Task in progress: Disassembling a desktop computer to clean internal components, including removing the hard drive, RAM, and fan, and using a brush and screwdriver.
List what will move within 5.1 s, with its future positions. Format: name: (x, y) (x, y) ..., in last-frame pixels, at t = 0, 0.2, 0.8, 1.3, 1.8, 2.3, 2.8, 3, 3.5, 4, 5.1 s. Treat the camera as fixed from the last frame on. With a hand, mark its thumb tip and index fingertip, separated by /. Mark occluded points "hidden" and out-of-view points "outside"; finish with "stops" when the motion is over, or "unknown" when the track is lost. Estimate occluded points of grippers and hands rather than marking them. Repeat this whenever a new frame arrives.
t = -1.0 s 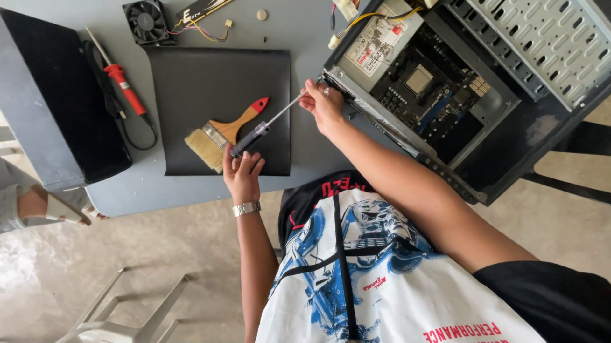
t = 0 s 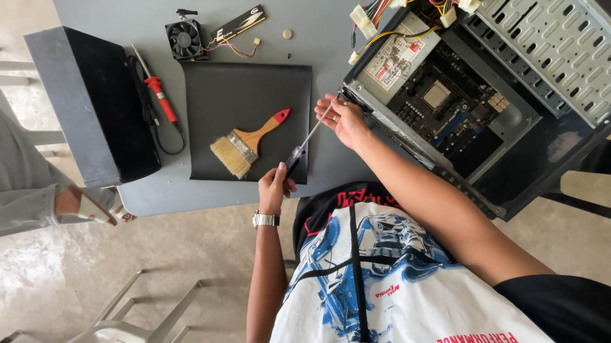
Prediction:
screwdriver with dark clear handle: (304, 145) (308, 148) (304, 145) (301, 158) (305, 176) (320, 96) (331, 76) stops
left hand: (282, 164)/(290, 177) (287, 165)/(296, 172) (274, 165)/(283, 166) (280, 183)/(277, 180) (277, 195)/(283, 187) (322, 130)/(316, 120) (344, 97)/(342, 96) (344, 97)/(341, 101) (335, 108)/(335, 118) (299, 176)/(301, 188) (324, 146)/(320, 151)
right hand: (332, 97)/(327, 97) (332, 96)/(329, 99) (342, 93)/(335, 93) (330, 110)/(334, 101) (430, 128)/(428, 118) (406, 153)/(421, 146) (410, 152)/(421, 147) (410, 152)/(422, 146) (407, 157)/(415, 141) (367, 151)/(354, 132) (343, 161)/(332, 149)

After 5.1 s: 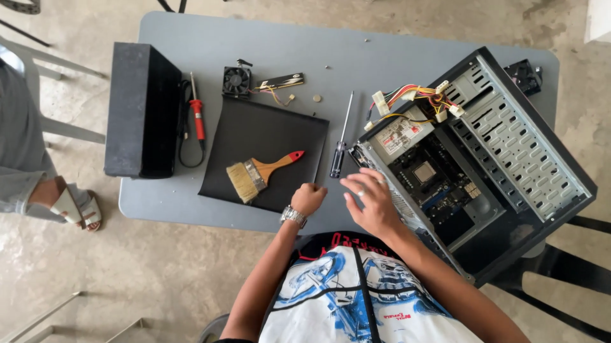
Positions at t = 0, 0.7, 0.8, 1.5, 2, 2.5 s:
open desktop computer case: (473, 164) (473, 164) (473, 164) (471, 160) (479, 171) (460, 180)
left hand: (323, 187)/(319, 192) (308, 102)/(308, 101) (306, 98)/(307, 92) (376, 182)/(353, 163) (401, 166)/(375, 117) (399, 123)/(400, 87)
right hand: (346, 191)/(341, 178) (401, 214)/(412, 212) (402, 212)/(412, 213) (396, 213)/(401, 209) (384, 197)/(392, 193) (371, 162)/(378, 156)

